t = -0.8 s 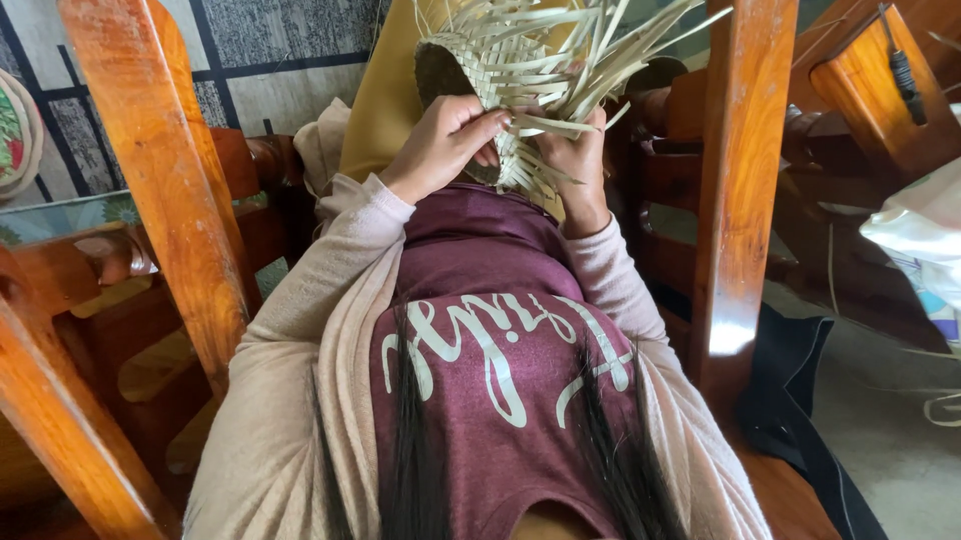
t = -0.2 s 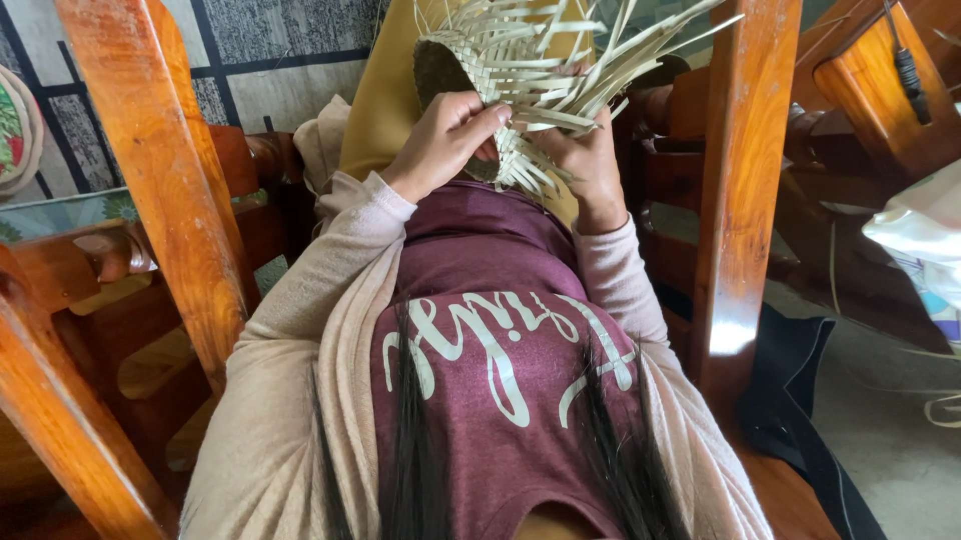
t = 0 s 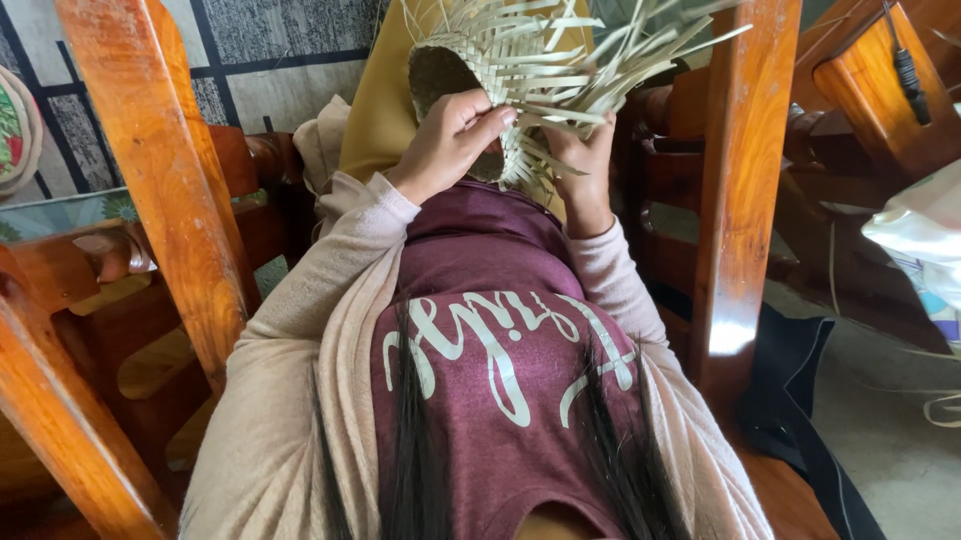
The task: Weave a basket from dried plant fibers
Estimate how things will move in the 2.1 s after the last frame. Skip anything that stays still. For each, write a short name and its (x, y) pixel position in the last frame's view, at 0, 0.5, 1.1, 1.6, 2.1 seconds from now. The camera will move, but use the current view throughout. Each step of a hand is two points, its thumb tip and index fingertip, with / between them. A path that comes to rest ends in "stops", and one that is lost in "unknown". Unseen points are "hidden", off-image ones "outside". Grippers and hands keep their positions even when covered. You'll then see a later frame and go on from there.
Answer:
left hand: (513, 117)/(488, 141) (511, 116)/(489, 137) (513, 131)/(478, 143) (513, 134)/(473, 153) (507, 129)/(492, 145)
right hand: (535, 111)/(530, 106) (521, 108)/(522, 101) (522, 113)/(554, 78) (520, 109)/(530, 89) (526, 113)/(516, 110)

